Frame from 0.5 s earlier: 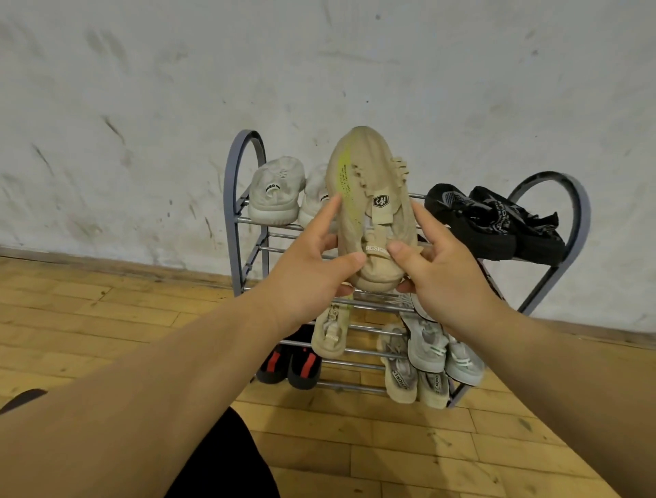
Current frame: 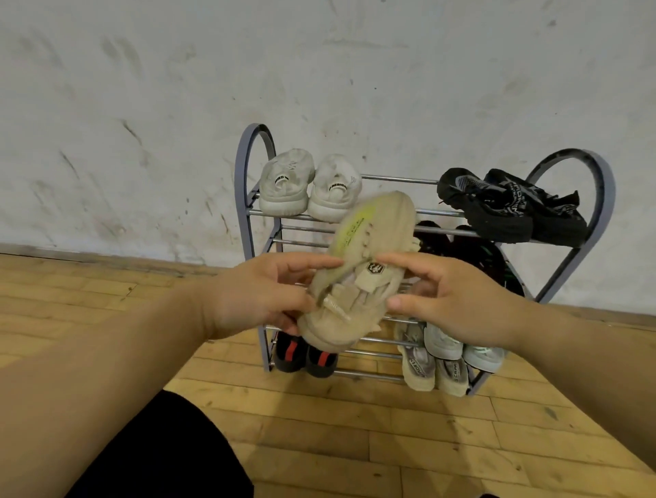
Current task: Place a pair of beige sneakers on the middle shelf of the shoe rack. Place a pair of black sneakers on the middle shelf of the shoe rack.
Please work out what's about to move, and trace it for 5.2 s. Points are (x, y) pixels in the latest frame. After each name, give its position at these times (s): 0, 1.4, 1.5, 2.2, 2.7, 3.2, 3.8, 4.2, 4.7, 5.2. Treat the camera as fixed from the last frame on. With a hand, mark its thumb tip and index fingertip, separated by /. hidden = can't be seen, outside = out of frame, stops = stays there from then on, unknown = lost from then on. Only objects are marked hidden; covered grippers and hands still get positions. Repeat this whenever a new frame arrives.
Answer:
beige sneaker: (361, 269) (295, 294) (294, 293) (290, 296) stops
beige sneaker: hidden (346, 303) (345, 302) (322, 300) (317, 312) stops
black sneaker with orange logo: (59, 406) (59, 406) (59, 406) (59, 406) (59, 406) (35, 412) (143, 267) (643, 354) outside outside
left hand: (311, 302)/(342, 263) (308, 335)/(304, 303) (300, 328)/(298, 300) (268, 338)/(268, 309) (95, 427)/(54, 399) (13, 464)/(20, 415) (141, 272)/(177, 241) outside outside outside
right hand: (388, 302)/(371, 254) (326, 342)/(341, 302) (326, 341)/(340, 302) (309, 338)/(318, 298) (155, 383)/(157, 351) (136, 399)/(136, 365) (210, 218)/(212, 163) outside outside outside

